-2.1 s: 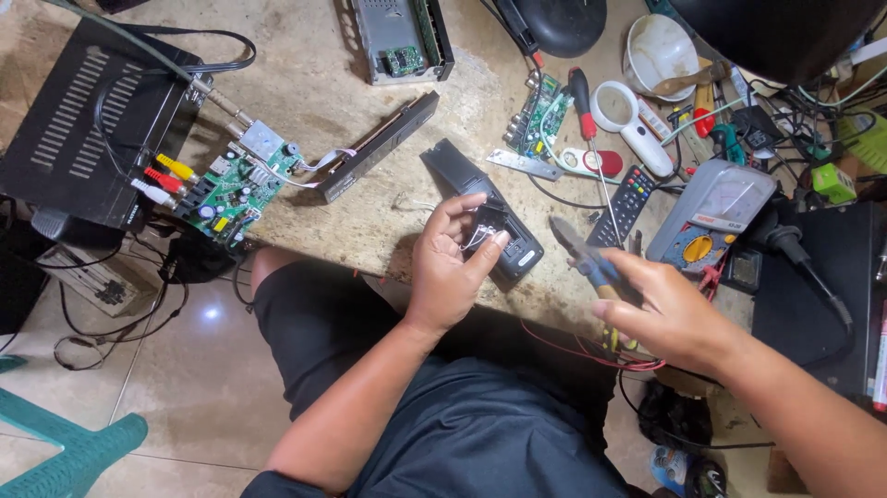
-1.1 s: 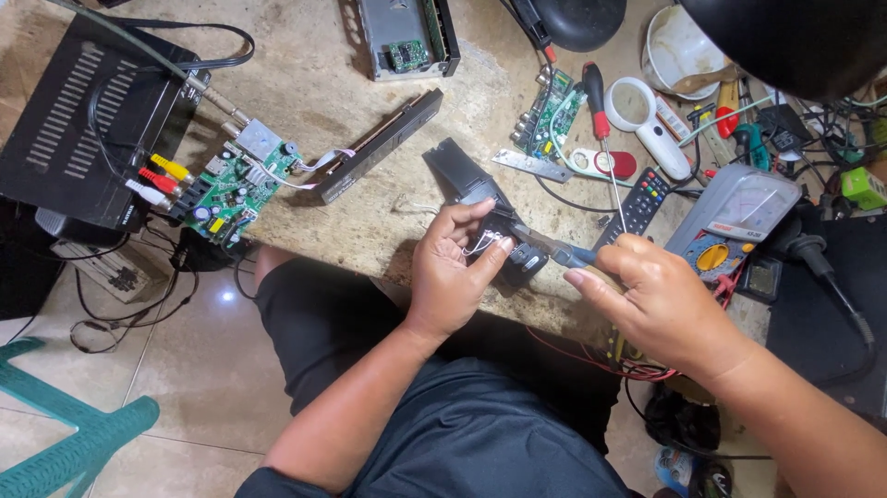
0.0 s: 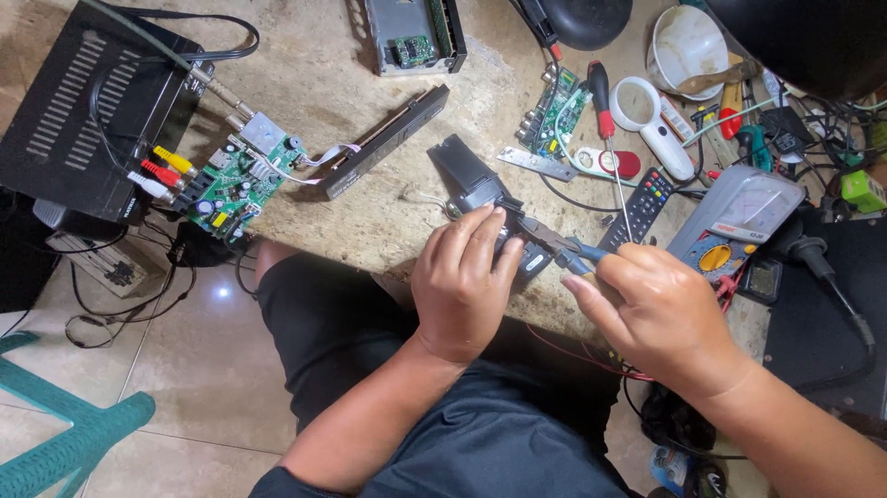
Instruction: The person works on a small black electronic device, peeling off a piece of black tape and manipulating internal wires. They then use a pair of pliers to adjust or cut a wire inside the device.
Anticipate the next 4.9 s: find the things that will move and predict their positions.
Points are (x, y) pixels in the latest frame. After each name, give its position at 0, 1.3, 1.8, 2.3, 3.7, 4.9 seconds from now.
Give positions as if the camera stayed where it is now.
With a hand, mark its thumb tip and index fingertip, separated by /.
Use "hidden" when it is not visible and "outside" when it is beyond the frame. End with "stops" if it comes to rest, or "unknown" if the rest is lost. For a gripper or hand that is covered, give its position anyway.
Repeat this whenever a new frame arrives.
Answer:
blue-handled cutting pliers: (570, 253) (568, 256) (573, 261) (572, 259) (637, 222) (637, 222)
black plastic battery cover: (507, 214) (510, 221) (510, 218) (513, 221) (546, 225) (541, 234)
left hand: (515, 228)/(502, 212) (509, 245)/(517, 189) (526, 244)/(509, 185) (529, 248)/(516, 190) (552, 235)/(540, 190) (529, 261)/(529, 257)
right hand: (572, 282)/(618, 300) (581, 259)/(606, 301) (581, 283)/(602, 309) (574, 282)/(604, 300) (555, 264)/(560, 230) (553, 257)/(554, 236)

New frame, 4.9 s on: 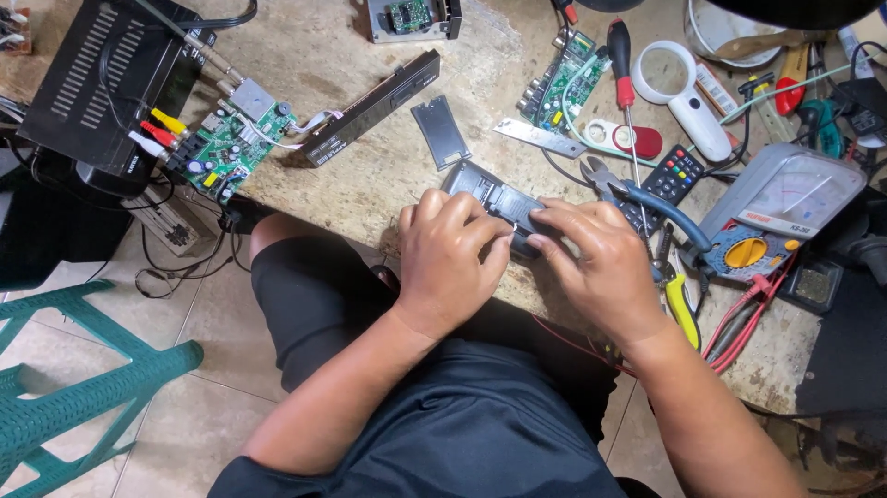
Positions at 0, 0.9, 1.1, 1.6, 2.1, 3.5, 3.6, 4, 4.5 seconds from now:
left hand: (505, 238)/(505, 235) (497, 237)/(489, 238) (495, 234)/(488, 235) (494, 231)/(486, 236) (495, 234)/(482, 212) (474, 213)/(470, 213) (472, 211)/(473, 212) (486, 206)/(483, 198) (486, 217)/(473, 217)
right hand: (532, 236)/(534, 213) (523, 236)/(527, 215) (521, 238)/(527, 217) (516, 244)/(524, 228) (517, 251)/(519, 235) (511, 244)/(522, 224) (513, 243)/(524, 223) (525, 242)/(538, 219) (525, 244)/(539, 223)

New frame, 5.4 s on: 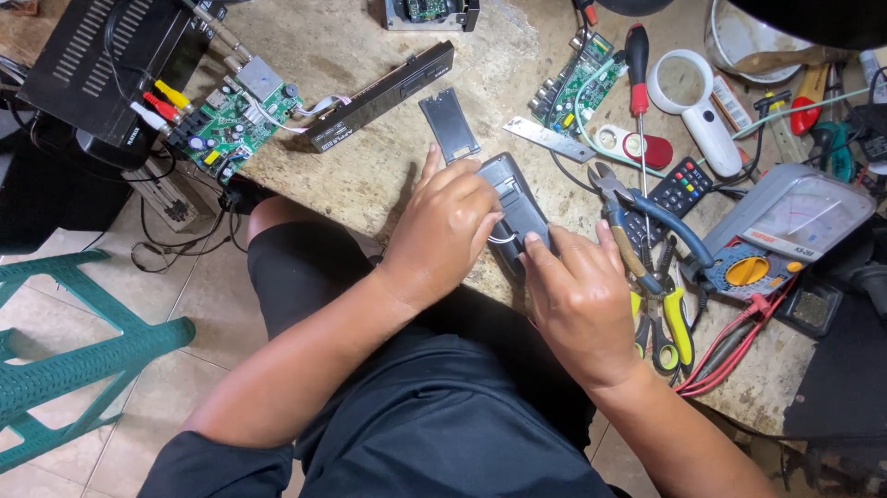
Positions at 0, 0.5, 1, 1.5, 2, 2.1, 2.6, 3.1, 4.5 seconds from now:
black plastic battery cover: (524, 220) (516, 212) (515, 212) (518, 212) (516, 211) (514, 210) stops
left hand: (500, 215)/(494, 213) (492, 202)/(484, 202) (498, 205)/(493, 197) (505, 235)/(495, 232) (499, 223)/(491, 229) (500, 222)/(492, 229) (497, 226)/(493, 225) (501, 220)/(495, 215) (493, 232)/(495, 215)

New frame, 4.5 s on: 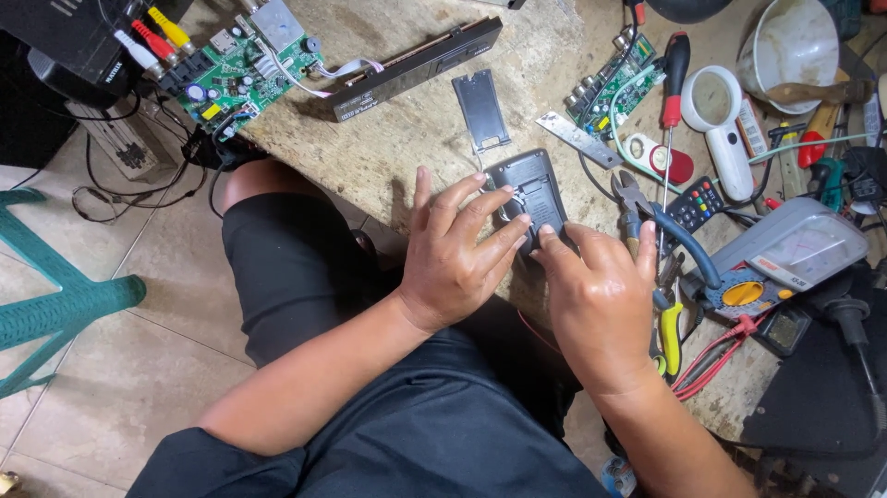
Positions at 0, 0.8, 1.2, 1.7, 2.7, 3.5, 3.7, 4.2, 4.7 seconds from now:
small black device with white wires: (532, 208) (538, 206) (544, 215) (546, 217) (614, 227) (588, 242) (601, 252) (609, 258) (618, 260)
black plastic battery cover: (542, 210) (546, 222) (552, 231) (556, 231) (618, 238) (569, 247) (583, 254) (613, 259) (630, 255)
left hand: (523, 236)/(528, 218) (538, 201)/(528, 161) (541, 199)/(530, 156) (548, 193)/(534, 157) (631, 242)/(636, 184) (587, 237)/(620, 206) (592, 235)/(631, 223) (593, 209)/(617, 221) (601, 223)/(625, 219)
right hand: (533, 253)/(544, 233) (534, 266)/(556, 239) (535, 281)/(555, 248) (535, 279)/(557, 238) (576, 306)/(624, 272) (588, 320)/(620, 259) (619, 316)/(631, 271) (638, 297)/(631, 253) (667, 285)/(652, 251)

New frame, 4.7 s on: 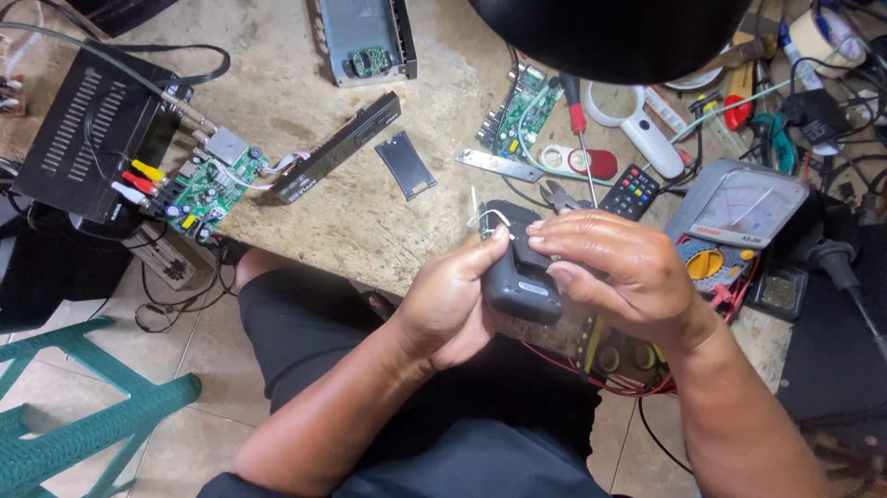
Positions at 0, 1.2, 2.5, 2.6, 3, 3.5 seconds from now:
small black device with white wires: (521, 261) (506, 269) (481, 280) (485, 280) (487, 282) (470, 277)
black plastic battery cover: (529, 255) (513, 280) (490, 289) (492, 290) (495, 293) (478, 287)
left hand: (506, 233)/(531, 224) (514, 300)/(518, 236) (482, 322)/(467, 231) (485, 326)/(466, 226) (491, 330)/(453, 220) (480, 316)/(439, 221)
right hand: (552, 273)/(534, 247) (547, 310)/(520, 278) (486, 296)/(510, 258) (492, 299)/(531, 240) (493, 303)/(519, 229) (480, 297)/(508, 259)

